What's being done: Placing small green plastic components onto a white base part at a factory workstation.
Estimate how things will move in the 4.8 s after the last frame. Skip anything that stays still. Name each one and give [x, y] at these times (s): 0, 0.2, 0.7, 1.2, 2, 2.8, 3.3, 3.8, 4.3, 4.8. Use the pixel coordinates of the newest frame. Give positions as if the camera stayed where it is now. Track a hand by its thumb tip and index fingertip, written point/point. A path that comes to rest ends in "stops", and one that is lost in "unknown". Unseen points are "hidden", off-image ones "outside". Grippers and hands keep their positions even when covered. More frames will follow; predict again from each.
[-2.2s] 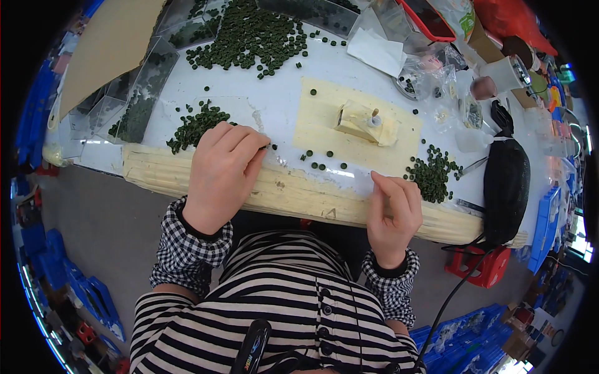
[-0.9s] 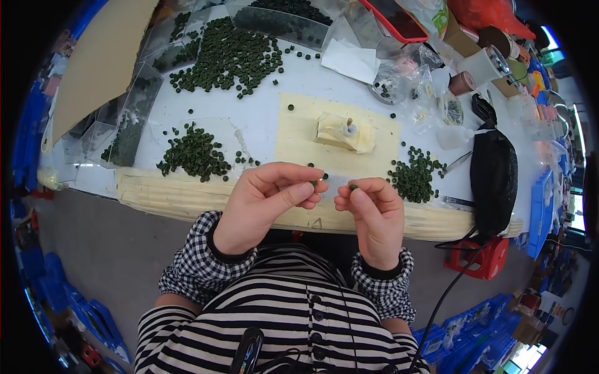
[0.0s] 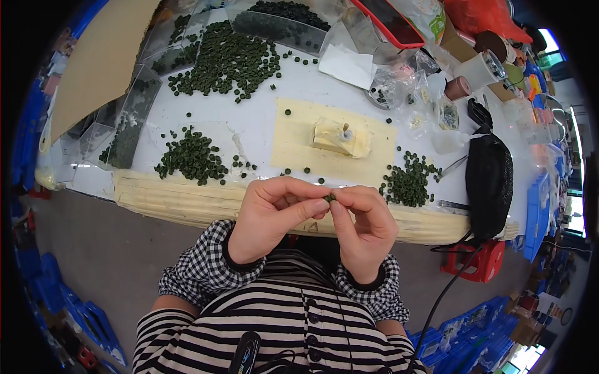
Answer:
small green plastic cap: [327, 198] [326, 200] [314, 190] [313, 207] [328, 194] [322, 195] [319, 204] [316, 203] stops
left hand: [318, 207]/[323, 191] [316, 208]/[324, 192] [304, 198]/[309, 184] [304, 213]/[311, 195] [318, 207]/[325, 192] [310, 204]/[319, 189] [306, 208]/[315, 197] [303, 210]/[311, 198] stops
right hand: [331, 205]/[337, 195] [329, 208]/[333, 197] outside [373, 264]/[343, 250] [335, 221]/[333, 195] [328, 222]/[327, 194] [322, 229]/[322, 201] [323, 230]/[323, 202] [321, 236]/[319, 210] [320, 234]/[317, 207]

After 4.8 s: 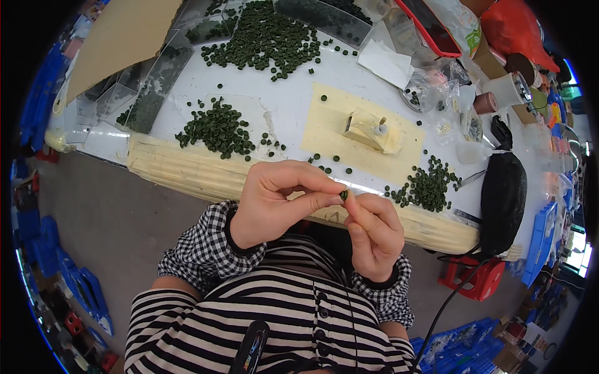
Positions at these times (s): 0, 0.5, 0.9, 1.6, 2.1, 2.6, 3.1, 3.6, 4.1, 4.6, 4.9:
small green plastic cap: [343, 194] [343, 196] [343, 191] [326, 188] [308, 174] [308, 174] hidden hidden hidden hidden hidden
small green plastic cap: hidden hidden hidden hidden hidden [277, 144] [336, 189] [345, 189] [344, 190] [345, 184] [345, 183]
left hand: [330, 201]/[340, 189] [329, 202]/[340, 191] [328, 197]/[339, 184] [312, 193]/[320, 184] [274, 151]/[278, 142] [271, 157]/[270, 152] [330, 196]/[334, 184] [333, 195]/[345, 182] stops
right hand: [343, 224]/[346, 196] [344, 225]/[345, 197] [346, 220]/[347, 193] [375, 205]/[381, 187] [385, 193]/[390, 187] [384, 193]/[391, 186] [360, 199]/[359, 189] [348, 196]/[355, 187] [347, 197]/[352, 187] [347, 199]/[352, 183] [346, 203]/[348, 185]

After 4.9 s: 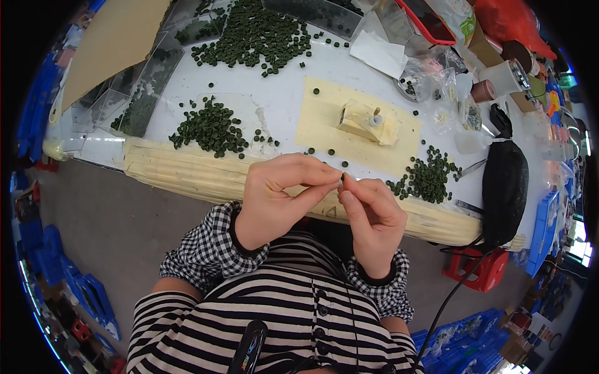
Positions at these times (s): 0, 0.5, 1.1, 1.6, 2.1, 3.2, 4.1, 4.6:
small green plastic cap: [342, 177] [340, 180] [341, 184] [340, 185] [341, 187] [341, 195] stops
left hand: [328, 188]/[337, 175] [327, 187]/[334, 173] [326, 192]/[336, 181] [327, 193]/[338, 176] [327, 194]/[336, 180] [329, 202]/[337, 190] [323, 201]/[332, 190] [326, 197]/[336, 189]
right hand: [344, 197]/[345, 178] [342, 202]/[343, 181] [343, 203]/[344, 184] [342, 204]/[344, 185] [341, 203]/[346, 186] [339, 212]/[342, 195] stops

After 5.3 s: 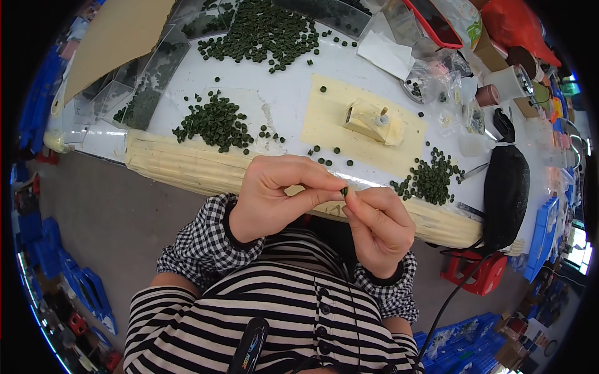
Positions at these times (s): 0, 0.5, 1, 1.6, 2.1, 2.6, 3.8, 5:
small green plastic cap: [343, 191] [345, 191] [324, 176] [319, 167] [316, 161] [316, 161] hidden hidden
left hand: [329, 196]/[339, 187] [331, 196]/[341, 186] [314, 180]/[318, 172] [302, 166]/[313, 156] [263, 133]/[264, 123] [271, 137]/[272, 130] [340, 195]/[350, 179] [335, 192]/[344, 179]
right hand: [345, 208]/[346, 191] [344, 208]/[346, 192] [400, 191]/[405, 182] [401, 186]/[405, 184] [391, 187]/[393, 178] [374, 192]/[377, 179] [357, 193]/[364, 187] [353, 195]/[359, 186]

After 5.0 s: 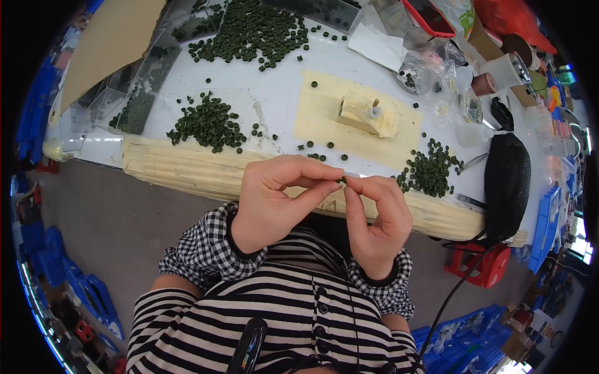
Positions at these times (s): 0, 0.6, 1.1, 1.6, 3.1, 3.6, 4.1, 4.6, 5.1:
small green plastic cap: [341, 180] [345, 178] [345, 177] [345, 179] [341, 190] [342, 189] [326, 181] [321, 167] [321, 167]
left hand: [330, 187]/[338, 173] [333, 185]/[340, 171] [331, 185]/[341, 172] [331, 184]/[341, 170] [324, 196]/[335, 187] [327, 194]/[338, 184] [317, 186]/[321, 178] [302, 161]/[310, 152] [253, 132]/[254, 121]
right hand: [348, 189]/[354, 180] [350, 193]/[354, 178] [348, 195]/[352, 177] [345, 200]/[348, 179] [343, 206]/[342, 191] [344, 205]/[344, 189] [382, 186]/[388, 175] [388, 184]/[391, 174] [390, 180]/[394, 168]

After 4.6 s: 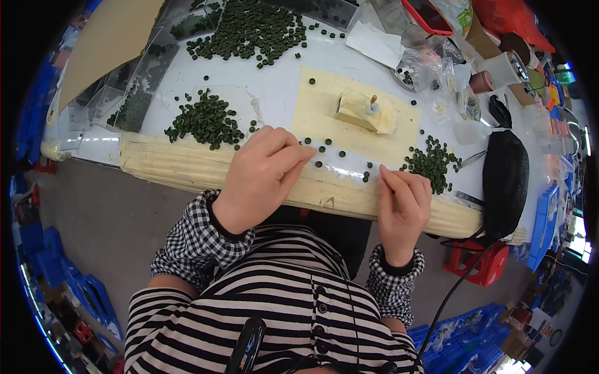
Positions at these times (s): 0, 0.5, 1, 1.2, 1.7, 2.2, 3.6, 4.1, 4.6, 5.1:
small green plastic cap: [272, 134] [272, 134] [271, 133] [282, 138] [314, 155] [333, 175] [340, 171] [344, 175] [344, 176] [342, 180]
small green plastic insert: [370, 165] [370, 165] [365, 158] [363, 160] [357, 167] [350, 176] [343, 170] hidden hidden hidden
left hand: [299, 158]/[307, 149] [251, 130]/[251, 118] [263, 136]/[263, 126] [268, 135]/[272, 126] [305, 160]/[316, 146] [324, 183]/[331, 167] [330, 181]/[338, 165] [330, 180]/[339, 169] [328, 184]/[339, 172] [328, 189]/[339, 175]
right hand: [386, 181]/[389, 170] [388, 177]/[392, 165] [371, 167]/[374, 160] [370, 169]/[371, 160] [371, 169]/[371, 163] [351, 183]/[355, 174] [342, 194]/[347, 172] [342, 198]/[345, 177] [347, 198]/[348, 178] [341, 200]/[345, 179]

